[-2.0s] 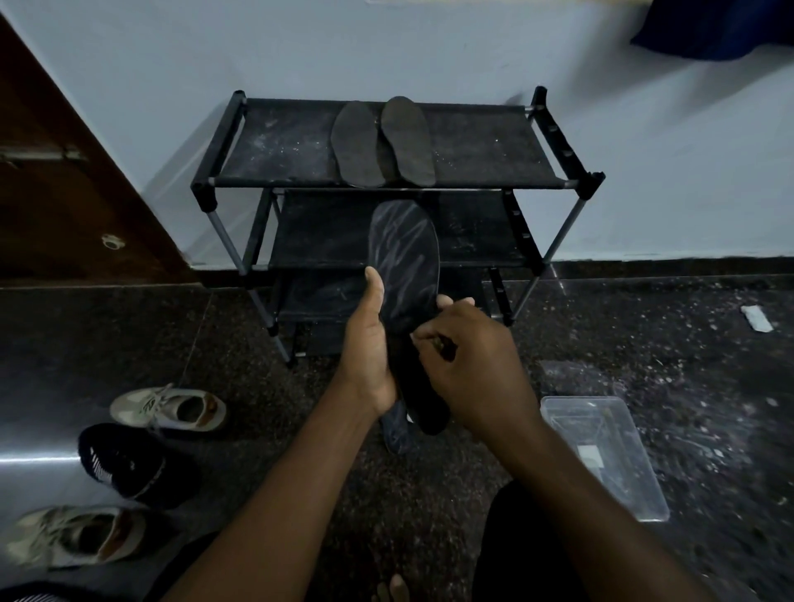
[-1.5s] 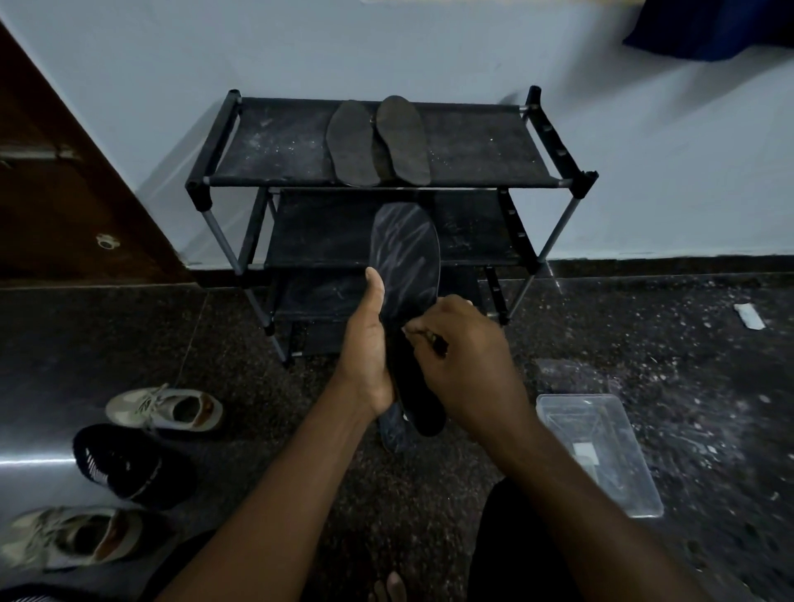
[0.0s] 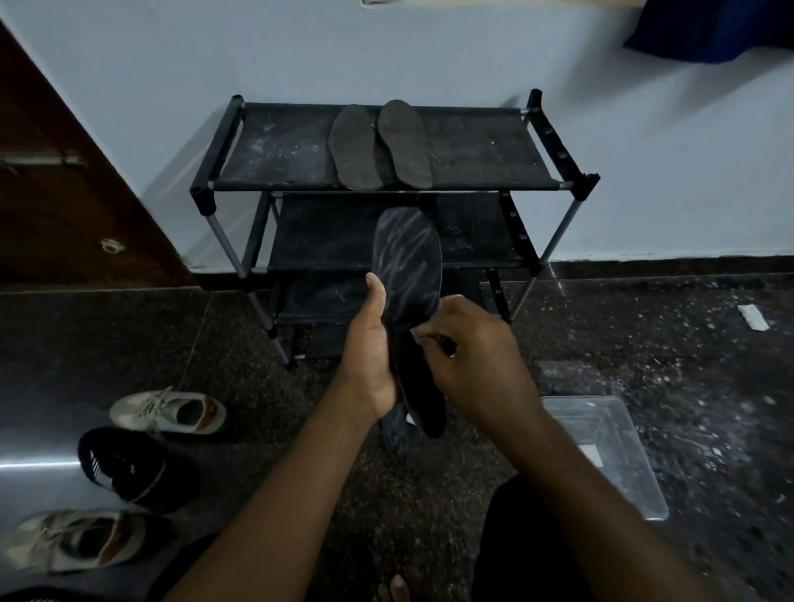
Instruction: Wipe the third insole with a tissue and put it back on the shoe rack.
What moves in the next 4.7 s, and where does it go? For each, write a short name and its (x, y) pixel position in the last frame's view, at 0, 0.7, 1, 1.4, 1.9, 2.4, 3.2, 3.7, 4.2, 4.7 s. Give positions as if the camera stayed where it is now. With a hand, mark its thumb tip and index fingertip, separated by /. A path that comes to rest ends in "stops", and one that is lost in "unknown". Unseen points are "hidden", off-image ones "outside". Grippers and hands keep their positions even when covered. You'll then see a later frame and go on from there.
small crumpled tissue: (417, 335) (418, 349) (408, 348) (407, 348) (425, 347) (434, 330) (406, 348) (412, 343) (403, 351) (403, 346)
left hand: (378, 272)/(450, 301) (372, 274)/(458, 300) (382, 278)/(462, 304) (383, 277)/(459, 308) (373, 277)/(454, 303) (378, 281)/(455, 298) (366, 277)/(449, 296) (383, 288)/(444, 292) (370, 278)/(437, 289) (384, 284)/(455, 292)
right hand: (425, 332)/(416, 338) (421, 343)/(418, 353) (411, 344)/(409, 353) (411, 347)/(406, 354) (425, 342)/(424, 351) (437, 330)/(435, 333) (413, 346)/(403, 343) (420, 339)/(411, 346) (413, 349)/(403, 348) (414, 343)/(402, 342)

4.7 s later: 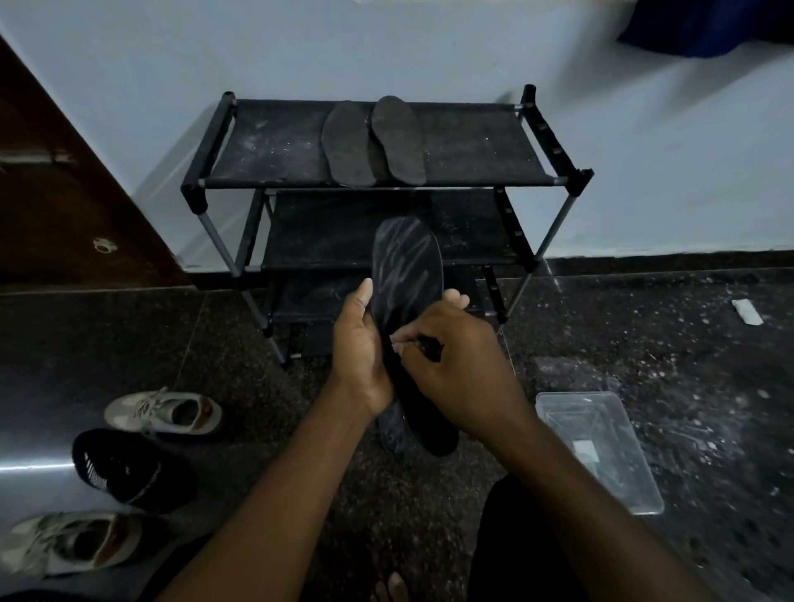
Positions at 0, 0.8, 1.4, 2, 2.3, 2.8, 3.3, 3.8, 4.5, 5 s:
black insole: (406, 323) (404, 324) (401, 337) (402, 342) (397, 340) (405, 347) (398, 342) (396, 342) (397, 348) (398, 349)
left hand: (377, 281)/(449, 289) (373, 283)/(457, 307) (377, 284)/(445, 303) (382, 285)/(432, 298) (378, 288)/(441, 303) (388, 289)/(434, 299) (369, 281)/(444, 294) (375, 280)/(446, 298) (382, 279)/(444, 306) (377, 278)/(441, 299)

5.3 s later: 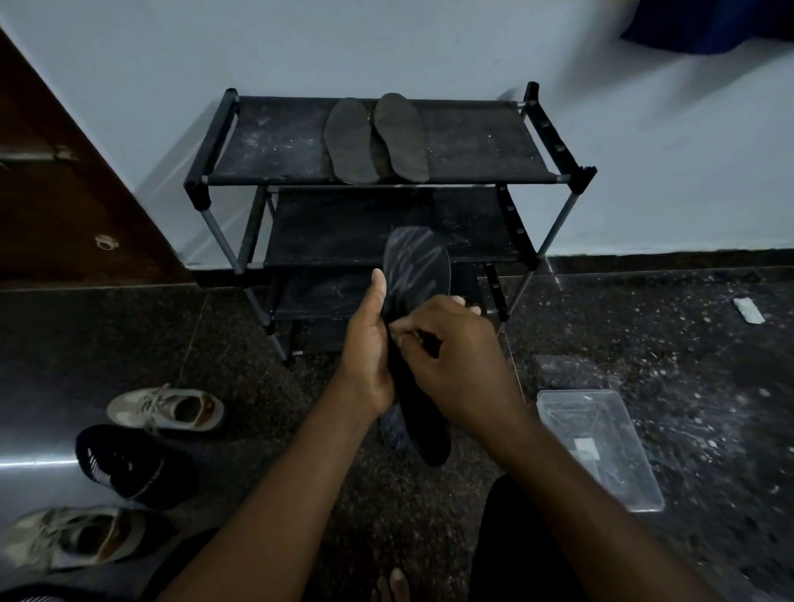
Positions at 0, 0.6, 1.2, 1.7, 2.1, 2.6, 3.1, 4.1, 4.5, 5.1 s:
black insole: (398, 345) (405, 346) (404, 344) (401, 345) (402, 344) (398, 344) (399, 329) (394, 339) (398, 348) (401, 357)
small crumpled tissue: (395, 330) (402, 318) (406, 327) (400, 320) (402, 319) (396, 329) (407, 329) (412, 333) (413, 335) (409, 323)
left hand: (381, 275)/(450, 304) (387, 275)/(441, 297) (383, 271)/(439, 291) (383, 273)/(439, 293) (387, 272)/(444, 298) (381, 274)/(448, 299) (372, 272)/(435, 287) (353, 265)/(423, 269) (361, 265)/(434, 273) (373, 268)/(446, 290)
right hand: (404, 331)/(392, 328) (411, 321)/(401, 320) (414, 325)/(403, 322) (407, 325)/(397, 324) (410, 323)/(400, 321) (405, 329)/(395, 331) (417, 327)/(405, 324) stops

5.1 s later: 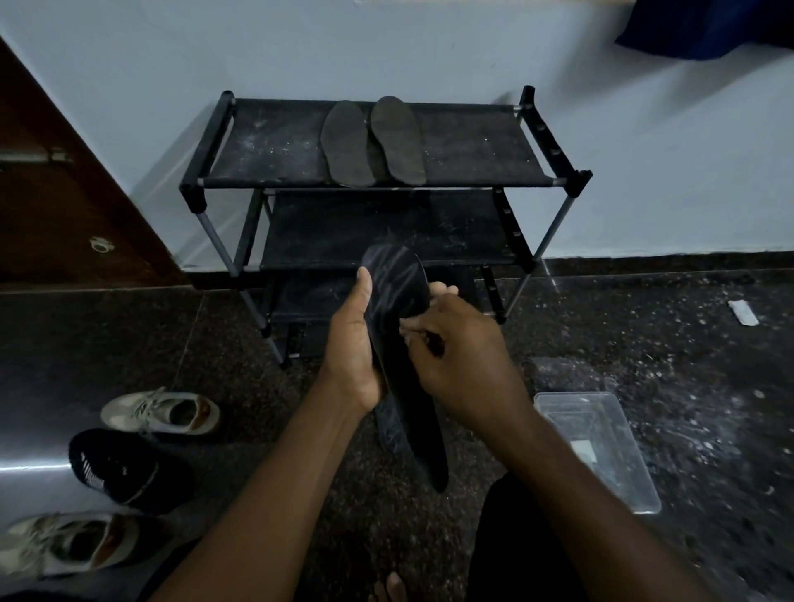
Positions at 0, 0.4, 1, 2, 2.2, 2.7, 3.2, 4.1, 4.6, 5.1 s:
black insole: (397, 360) (401, 363) (402, 367) (405, 368) (399, 371) (401, 369) (405, 371) (398, 376) stops
small crumpled tissue: (406, 326) (409, 338) (406, 327) (409, 328) (390, 342) (396, 337) (395, 326) (382, 339) (392, 325) (389, 327)
left hand: (369, 271)/(443, 293) (366, 271)/(439, 294) (373, 272)/(444, 293) (380, 272)/(449, 298) (375, 273)/(448, 293) (381, 271)/(453, 295) (386, 271)/(458, 301) (369, 271)/(449, 292) stops
right hand: (413, 330)/(404, 331) (412, 340)/(408, 343) (409, 331)/(402, 326) (412, 328)/(407, 330) (395, 347)/(386, 338) (400, 335)/(395, 329) (399, 331)/(394, 318) (390, 341)/(383, 332) (397, 329)/(393, 317) (394, 332)/(389, 322)

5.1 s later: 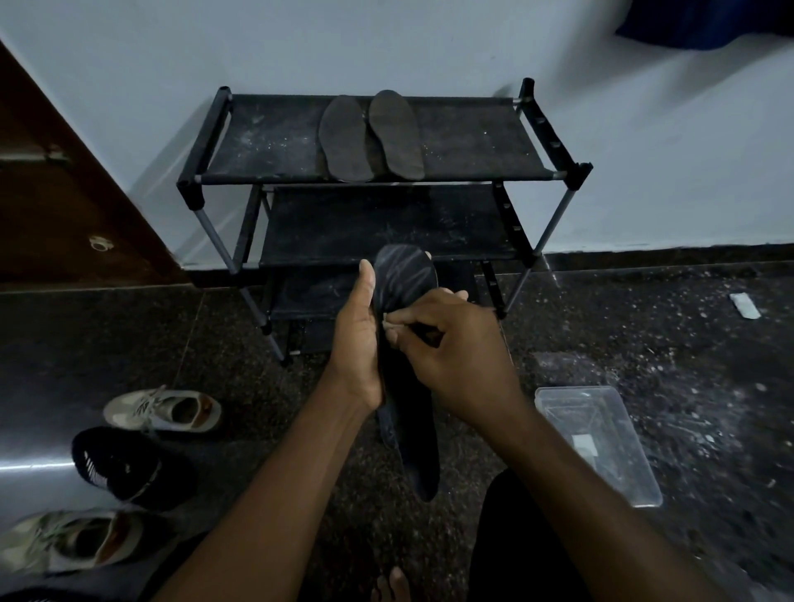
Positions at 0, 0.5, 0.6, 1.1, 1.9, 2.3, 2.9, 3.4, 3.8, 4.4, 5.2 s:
black insole: (401, 372) (400, 371) (406, 370) (406, 373) (408, 376) (410, 378) (413, 377) (413, 376) (418, 376) (412, 376) (407, 371)
small crumpled tissue: (388, 323) (389, 332) (400, 318) (392, 320) (393, 316) (394, 316) (405, 314) (407, 313) (426, 304) (411, 317) (429, 316)
left hand: (368, 266)/(445, 284) (367, 269)/(440, 283) (379, 261)/(431, 276) (380, 270)/(435, 280) (383, 270)/(440, 287) (387, 274)/(443, 289) (392, 276)/(446, 286) (390, 269)/(440, 279) (390, 276)/(447, 286) (386, 273)/(450, 277) (379, 271)/(450, 278)
right hand: (394, 327)/(389, 317) (395, 330)/(389, 325) (402, 319)/(398, 312) (398, 322)/(391, 311) (400, 318)/(392, 309) (402, 316)/(392, 310) (410, 313)/(402, 309) (411, 312)/(403, 308) (429, 306)/(423, 298) (414, 321)/(407, 315) (432, 318)/(426, 307)

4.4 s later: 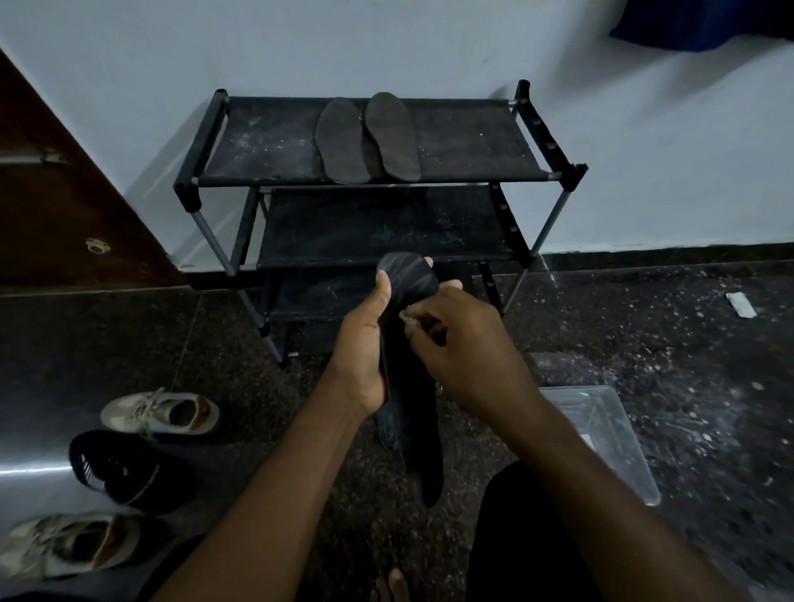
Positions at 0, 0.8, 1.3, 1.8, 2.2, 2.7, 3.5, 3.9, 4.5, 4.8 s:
small crumpled tissue: (408, 318) (425, 317) (433, 306) (432, 302) (439, 299) (430, 302) (438, 296) (438, 293) (427, 304) (443, 290)
left hand: (383, 274)/(446, 278) (376, 272)/(446, 279) (383, 272)/(442, 279) (398, 275)/(448, 292) stops
right hand: (411, 322)/(404, 315) (429, 318)/(423, 308) (434, 307)/(428, 299) (434, 301)/(427, 300) (442, 299)/(435, 298) (434, 304)/(424, 300) (442, 297)/(435, 290) (442, 294)/(436, 286) (433, 308)/(421, 298) (447, 290)/(439, 283)

